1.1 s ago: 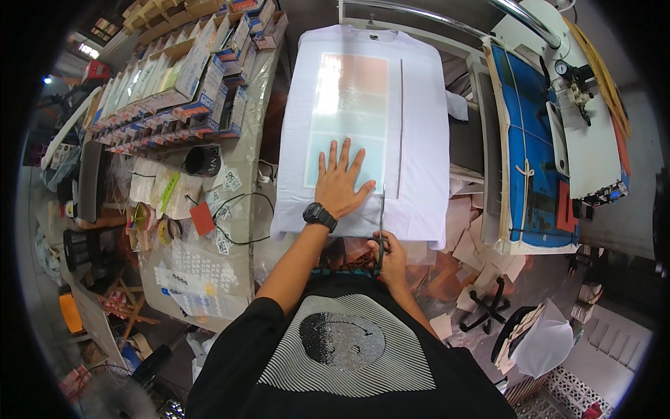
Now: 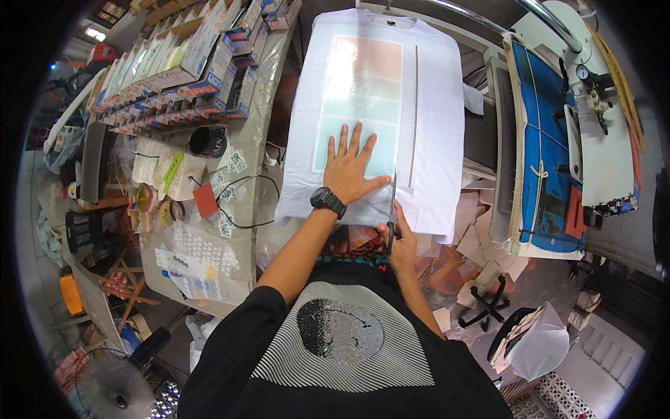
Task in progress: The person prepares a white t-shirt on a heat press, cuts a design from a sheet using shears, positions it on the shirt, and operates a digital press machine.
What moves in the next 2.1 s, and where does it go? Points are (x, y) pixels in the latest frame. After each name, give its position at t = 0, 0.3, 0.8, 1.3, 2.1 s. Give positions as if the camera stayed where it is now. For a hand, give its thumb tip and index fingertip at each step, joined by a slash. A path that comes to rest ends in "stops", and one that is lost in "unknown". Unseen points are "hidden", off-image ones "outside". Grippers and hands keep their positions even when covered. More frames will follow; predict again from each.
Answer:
black-handled metal shears: (392, 215) (392, 210) (395, 195) (398, 176) (403, 145)
right hand: (376, 226)/(395, 203) (377, 219)/(395, 198) (381, 202)/(397, 183) (384, 181)/(399, 165) (390, 145)/(404, 133)

